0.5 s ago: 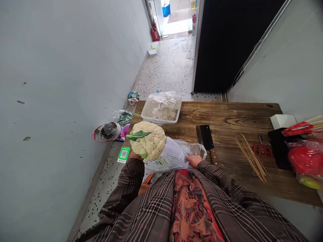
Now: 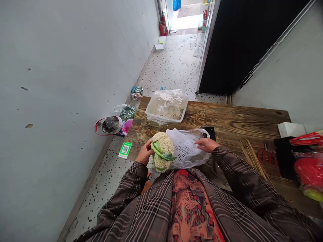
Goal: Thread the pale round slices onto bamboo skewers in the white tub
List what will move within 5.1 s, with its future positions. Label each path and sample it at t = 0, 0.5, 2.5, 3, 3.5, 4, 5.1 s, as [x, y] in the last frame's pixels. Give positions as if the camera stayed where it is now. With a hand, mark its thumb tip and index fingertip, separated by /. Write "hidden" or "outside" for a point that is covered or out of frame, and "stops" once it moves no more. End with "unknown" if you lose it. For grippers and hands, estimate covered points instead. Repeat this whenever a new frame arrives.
cauliflower head with green stalks: [163, 151] hidden [202, 131] [199, 137] [198, 136] [197, 139] [204, 141]
translucent white plastic bag: [188, 149] [181, 147] [197, 143] stops
white foam net wrap: [184, 147] [192, 148] stops
cleaver with wooden handle: [210, 135] [210, 135] [264, 162] [222, 149] [210, 153] [224, 153] [239, 148]
right hand: [198, 145]/[194, 143] [188, 125]/[189, 130] [245, 180]/[246, 181] [226, 173]/[225, 165] [218, 173]/[218, 169] [226, 178]/[227, 178] [240, 169]/[239, 171]

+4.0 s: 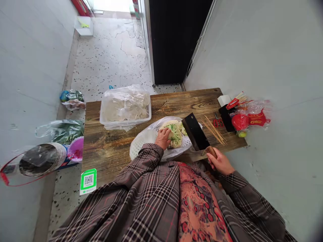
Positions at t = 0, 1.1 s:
cleaver with wooden handle: [198, 136] [200, 128]
left hand: [169, 141]/[172, 132] [178, 135]/[170, 129]
right hand: [206, 154]/[206, 154] [211, 142]/[210, 144]

